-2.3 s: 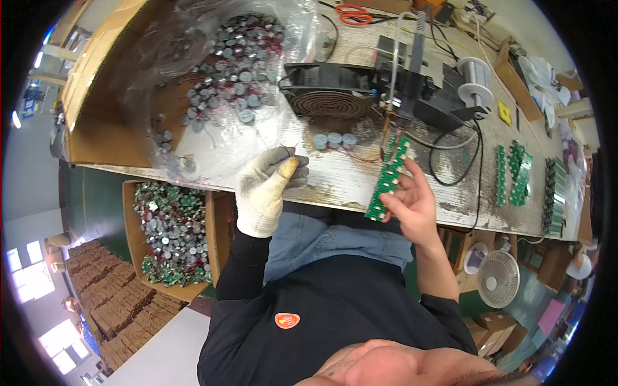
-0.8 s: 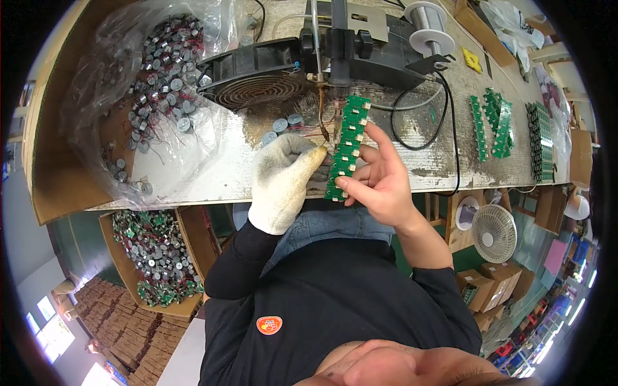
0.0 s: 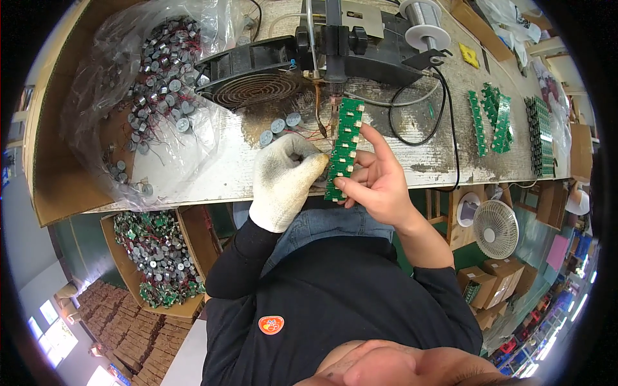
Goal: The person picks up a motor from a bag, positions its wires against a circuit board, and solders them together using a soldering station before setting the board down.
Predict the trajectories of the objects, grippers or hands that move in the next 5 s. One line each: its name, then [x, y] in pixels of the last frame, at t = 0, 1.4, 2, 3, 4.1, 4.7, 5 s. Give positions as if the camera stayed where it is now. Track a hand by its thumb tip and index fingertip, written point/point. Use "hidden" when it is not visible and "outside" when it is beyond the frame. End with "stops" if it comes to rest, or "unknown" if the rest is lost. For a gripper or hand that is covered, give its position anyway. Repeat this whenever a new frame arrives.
green circuit board strip: [345, 149] [355, 139] [351, 138] [346, 136] [347, 130] [347, 133] [347, 135]
small round wired motor: [266, 138] [266, 138] [266, 138] [266, 138] [266, 138] [270, 127] [272, 122]
small round wired motor: hidden hidden [195, 135] [259, 168] hidden hidden hidden
left hand: [320, 157]/[317, 160] [255, 158]/[241, 143] [203, 133]/[194, 137] [276, 158]/[276, 153] [318, 160]/[315, 162] [319, 163]/[316, 163] [315, 158]/[312, 158]
right hand: [341, 183]/[358, 124] [349, 165]/[366, 115] [348, 165]/[362, 115] [345, 172]/[358, 118] [346, 171]/[356, 120] unknown

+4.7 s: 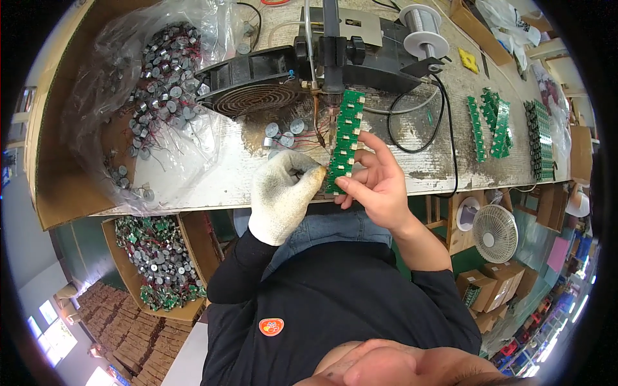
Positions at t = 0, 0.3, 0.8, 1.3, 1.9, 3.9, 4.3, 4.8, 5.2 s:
green circuit board strip: [345, 141] [345, 143] [346, 143] [352, 134] [355, 133] [352, 136] [353, 135] [344, 135] [349, 130]
small round wired motor: [286, 137] [286, 139] [286, 139] [286, 139] [286, 139] [286, 139] [286, 139] [296, 126] [298, 123]
small round wired motor: hidden hidden hidden hidden [265, 144] [265, 144] [265, 144] [263, 143] [269, 130]
small round wired motor: hidden hidden hidden hidden hidden [172, 143] [208, 149] [259, 159] [265, 144]
left hand: [318, 170]/[315, 170] [314, 166]/[311, 166] [315, 166]/[313, 165] [283, 172]/[270, 150] [185, 126]/[172, 119] [158, 155]/[156, 133] [224, 160]/[226, 153] [306, 171]/[306, 169] [318, 164]/[318, 166]

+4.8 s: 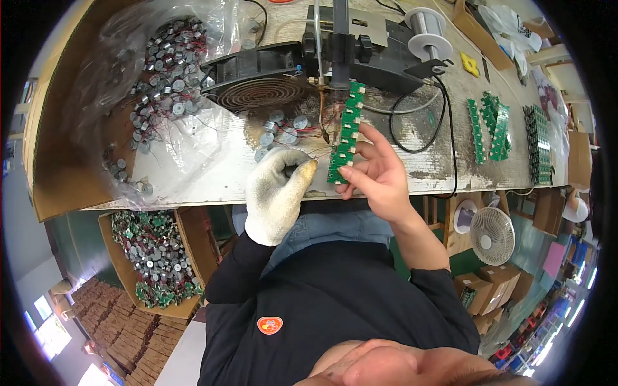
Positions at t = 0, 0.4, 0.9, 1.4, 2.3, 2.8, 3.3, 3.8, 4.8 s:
green circuit board strip: [347, 133] [352, 128] [352, 123] [353, 126] [351, 130] [358, 126] [359, 124] [361, 124] [356, 127]
small round wired motor: [267, 139] [273, 126] [276, 133] stops
small round wired motor: [262, 154] [269, 139] [271, 139] [271, 139] [271, 139] [273, 156] stops
left hand: [309, 167]/[308, 166] [321, 161]/[320, 163] [324, 158]/[321, 159] [324, 162]/[323, 163] [325, 164]/[323, 165] [220, 152]/[213, 144] [190, 118]/[181, 107] [219, 123]/[206, 123] [256, 157]/[257, 153]
right hand: [347, 172]/[357, 124] [349, 169]/[361, 120] [350, 162]/[363, 114] [350, 166]/[364, 117] [349, 170]/[361, 121] [353, 164]/[365, 119] [356, 159]/[369, 116] [358, 158]/[370, 115] [353, 163]/[364, 119]

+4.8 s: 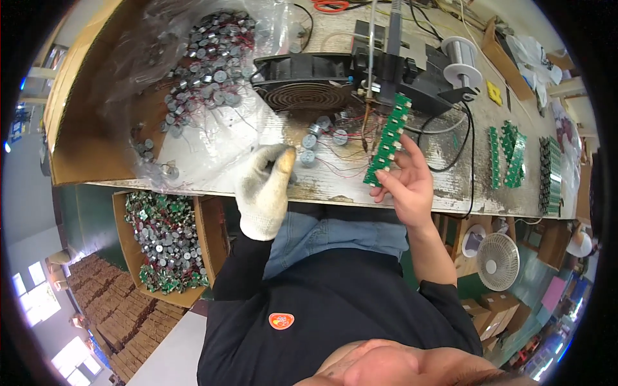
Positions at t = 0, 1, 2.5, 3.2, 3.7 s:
green circuit board strip: [388, 141] [394, 127] [395, 130] [390, 133] [434, 193]
small round wired motor: [340, 137] [348, 125] [341, 121] [340, 122] hidden
small round wired motor: [307, 157] [323, 128] [330, 130] [328, 132] hidden
small round wired motor: hidden [314, 140] [319, 141] [318, 142] [384, 177]
left hand: [293, 155]/[293, 152] [350, 167]/[350, 169] [355, 168]/[353, 169] [350, 169]/[350, 171] [398, 223]/[414, 202]
right hand: [382, 174]/[396, 134] [385, 166]/[404, 122] [384, 168]/[403, 125] [380, 171]/[399, 128] [422, 231]/[442, 175]

